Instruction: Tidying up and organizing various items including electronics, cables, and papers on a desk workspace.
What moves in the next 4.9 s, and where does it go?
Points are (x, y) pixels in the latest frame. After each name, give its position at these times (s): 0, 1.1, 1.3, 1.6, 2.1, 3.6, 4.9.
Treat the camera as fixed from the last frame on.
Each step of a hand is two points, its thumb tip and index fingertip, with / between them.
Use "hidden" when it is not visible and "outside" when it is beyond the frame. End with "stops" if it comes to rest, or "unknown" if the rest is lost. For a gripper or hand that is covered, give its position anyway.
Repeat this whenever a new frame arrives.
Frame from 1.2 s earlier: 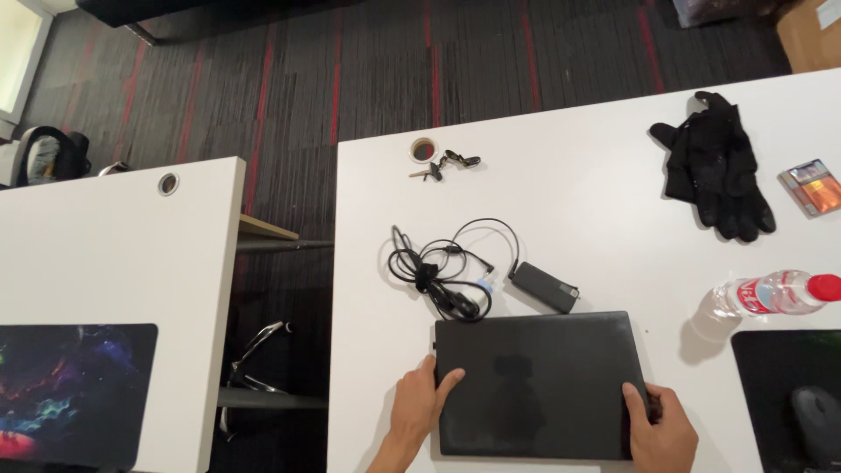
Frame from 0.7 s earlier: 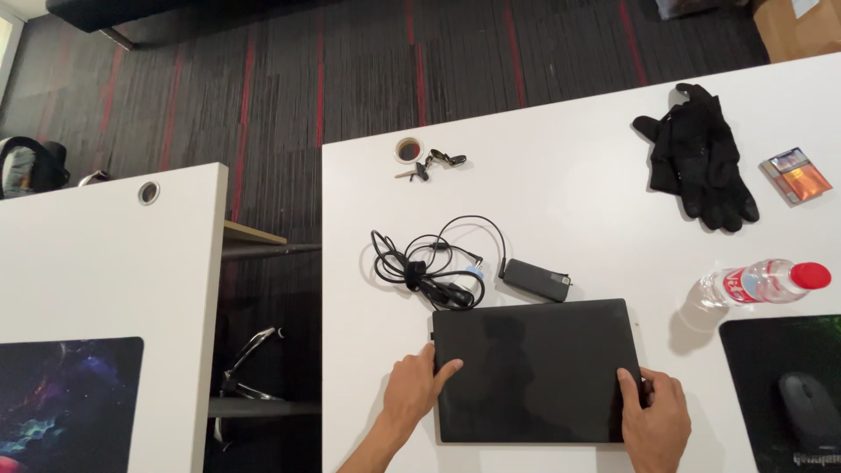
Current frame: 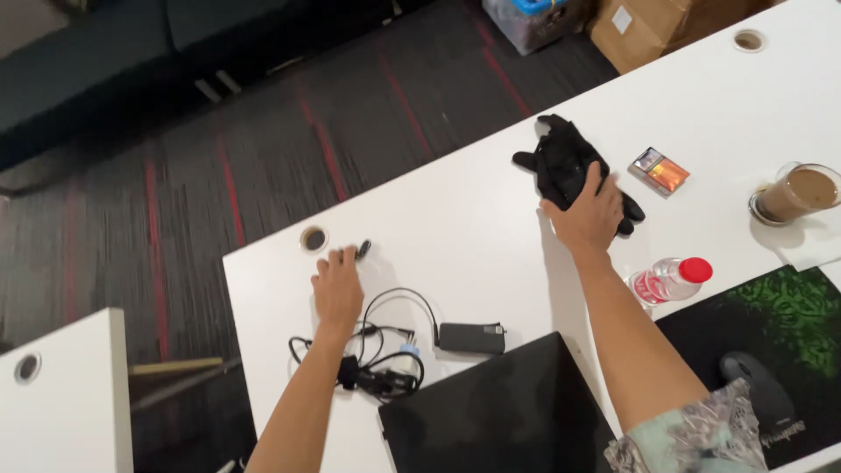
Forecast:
keys with strap keychain: (355, 254) outside outside hidden hidden outside outside
black glove with white stripes: (585, 181) outside outside outside outside outside outside
black glove with white stripes: (555, 164) outside hidden hidden hidden outside outside
left hand: (348, 275)/(351, 250) outside outside outside outside outside outside
right hand: (546, 200)/(602, 162) outside outside outside outside outside outside

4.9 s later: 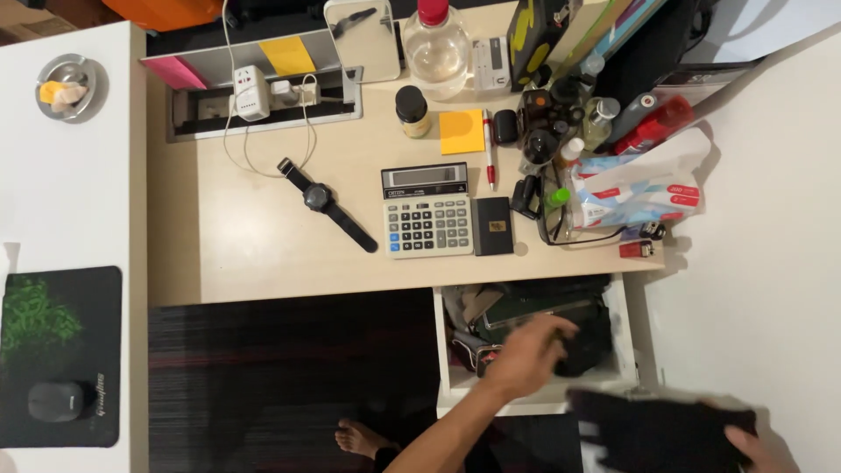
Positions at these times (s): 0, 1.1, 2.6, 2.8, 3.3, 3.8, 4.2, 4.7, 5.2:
black glove with white stripes: (664, 436) (522, 380) hidden outside outside outside hidden hidden hidden
black glove with white stripes: (624, 418) (481, 353) hidden hidden outside outside outside outside outside
left hand: (554, 345)/(567, 325) (458, 379)/(461, 375) unknown
right hand: (722, 418)/(705, 398) (513, 322)/(478, 318) unknown

